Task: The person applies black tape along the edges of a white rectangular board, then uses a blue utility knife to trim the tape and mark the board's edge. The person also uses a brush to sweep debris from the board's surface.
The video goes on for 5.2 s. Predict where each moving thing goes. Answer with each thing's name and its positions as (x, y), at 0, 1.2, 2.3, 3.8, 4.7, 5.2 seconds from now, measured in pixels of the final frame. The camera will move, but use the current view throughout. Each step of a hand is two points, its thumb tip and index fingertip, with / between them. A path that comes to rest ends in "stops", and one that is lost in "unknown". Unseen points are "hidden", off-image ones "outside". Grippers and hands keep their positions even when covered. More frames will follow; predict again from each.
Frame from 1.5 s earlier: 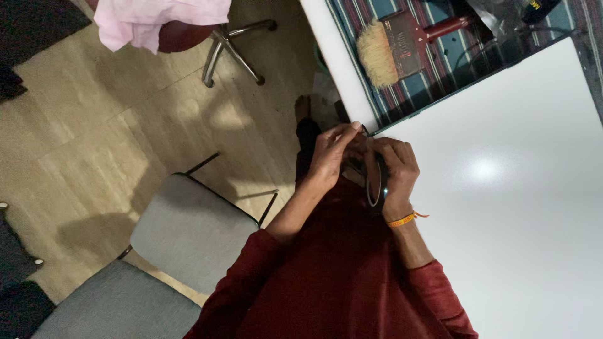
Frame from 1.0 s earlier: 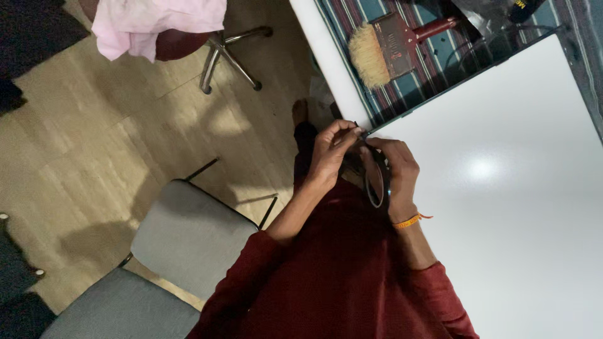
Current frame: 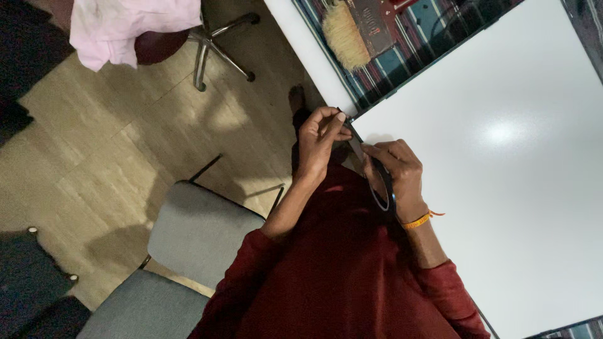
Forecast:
roll of black tape: (380, 184) (375, 184) (371, 179) (397, 207) stops
left hand: (342, 117)/(343, 115) (337, 137)/(347, 126) (344, 122)/(350, 120) (355, 122)/(347, 122) (355, 127)/(349, 122) (361, 128)/(357, 124)
right hand: (367, 157)/(363, 147) (364, 155)/(361, 146) (360, 153)/(356, 142) (387, 182)/(386, 170) (385, 180)/(384, 168) (380, 182)/(380, 168)

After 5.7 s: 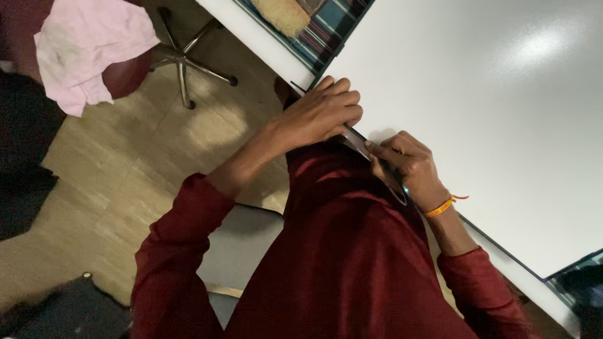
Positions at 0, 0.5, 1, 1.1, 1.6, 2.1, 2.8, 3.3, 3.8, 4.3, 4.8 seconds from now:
roll of black tape: (391, 179) (392, 177) (392, 177) (391, 178) (388, 177) (422, 205) (427, 211) (428, 211) (433, 211) stops
left hand: (346, 135)/(349, 124) (352, 129)/(351, 124) (348, 130)/(356, 126) (352, 130)/(350, 124) (359, 129)/(359, 142) (359, 131)/(355, 143) (358, 130)/(355, 141) (355, 129)/(352, 141) (358, 130)/(354, 142) (372, 143)/(371, 149) (384, 150)/(380, 154)
right hand: (372, 154)/(369, 148) (373, 151)/(369, 145) (373, 153)/(369, 144) (374, 154)/(368, 143) (371, 158)/(366, 144) (405, 179)/(402, 170) (409, 183)/(402, 169) (405, 183)/(401, 171) (403, 182)/(402, 177) (404, 184)/(400, 174) (401, 182)/(400, 172)

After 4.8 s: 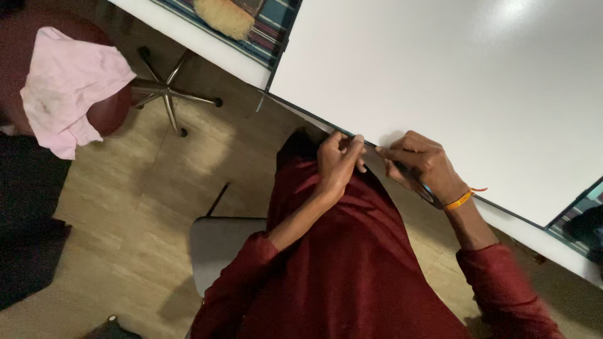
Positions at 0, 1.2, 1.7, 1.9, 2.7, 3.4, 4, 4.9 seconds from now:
roll of black tape: (416, 183) (456, 203) (462, 197) (461, 198) (462, 200) (461, 197) (463, 200) (517, 229)
left hand: (362, 136)/(361, 141) (357, 116)/(354, 128) (353, 116)/(353, 126) (352, 117)/(352, 126) (351, 118)/(353, 127) (404, 147)/(407, 151) (417, 156)/(417, 170) (413, 147)/(416, 159)
right hand: (383, 164)/(379, 154) (437, 179)/(433, 175) (438, 178)/(432, 170) (436, 179)/(431, 170) (437, 181)/(430, 172) (436, 178)/(430, 170) (439, 183)/(433, 172) (494, 203)/(490, 195)

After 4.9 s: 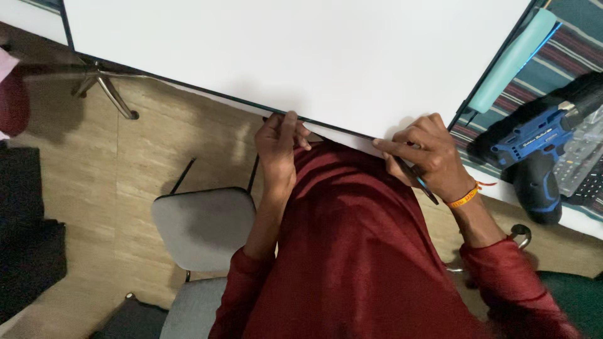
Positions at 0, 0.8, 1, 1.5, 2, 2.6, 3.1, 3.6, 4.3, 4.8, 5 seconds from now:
roll of black tape: (414, 176) (405, 178) (403, 176) (395, 166) (384, 170) (374, 182) (369, 181) (364, 184) (383, 198) (401, 199) (399, 192)
left hand: (292, 113)/(300, 125) (310, 122)/(301, 128) (323, 132)/(321, 121) (310, 121)/(309, 118) (310, 121)/(314, 120) (322, 127)/(324, 124) (327, 131)/(328, 126) (332, 136)/(335, 129) (334, 136)/(337, 132) stops
right hand: (391, 153)/(379, 146) (379, 153)/(370, 143) (373, 159)/(365, 144) (368, 152)/(363, 138) (364, 158)/(360, 142) (353, 163)/(353, 148) (349, 163)/(349, 148) (346, 164)/(345, 152) (374, 173)/(379, 160) (402, 170)/(403, 162) (403, 163)/(405, 157)

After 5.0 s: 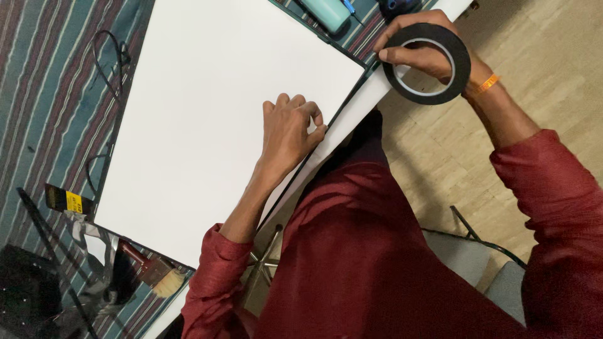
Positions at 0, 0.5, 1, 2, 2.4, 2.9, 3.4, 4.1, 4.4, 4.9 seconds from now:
roll of black tape: (426, 64) (424, 66) (420, 64) (420, 64) (419, 62) (422, 59) (419, 63) (420, 66) (417, 68) (413, 71)
left hand: (323, 130)/(317, 127) (324, 128)/(317, 126) (325, 125)/(319, 123) (337, 108)/(331, 106) (335, 110)/(330, 107) (323, 132)/(323, 118) (335, 118)/(329, 97) (340, 114)/(336, 91) (342, 113)/(337, 90) (343, 109)/(337, 86)

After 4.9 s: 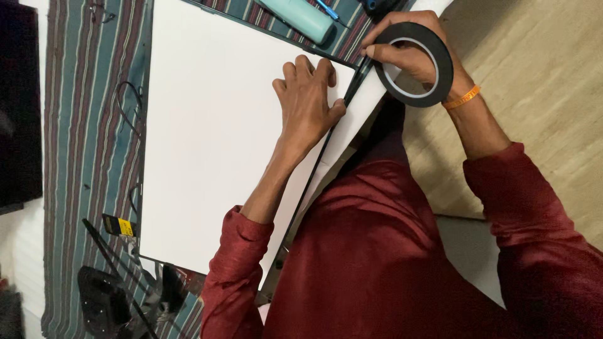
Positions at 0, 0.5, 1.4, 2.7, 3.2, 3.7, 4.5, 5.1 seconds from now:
roll of black tape: (412, 65) (409, 70) (408, 77) (403, 126) (408, 98) (409, 91) stops
left hand: (339, 106)/(331, 83) (339, 101)/(332, 79) (347, 93)/(338, 70) (347, 96)/(352, 84) (351, 94)/(361, 69) (351, 89)/(358, 72) (348, 78)/(351, 77) (353, 81)/(352, 77)
right hand: (367, 50)/(367, 43) (367, 55)/(365, 47) (365, 62)/(366, 54) (377, 88)/(378, 83) (375, 64)/(374, 59) stops

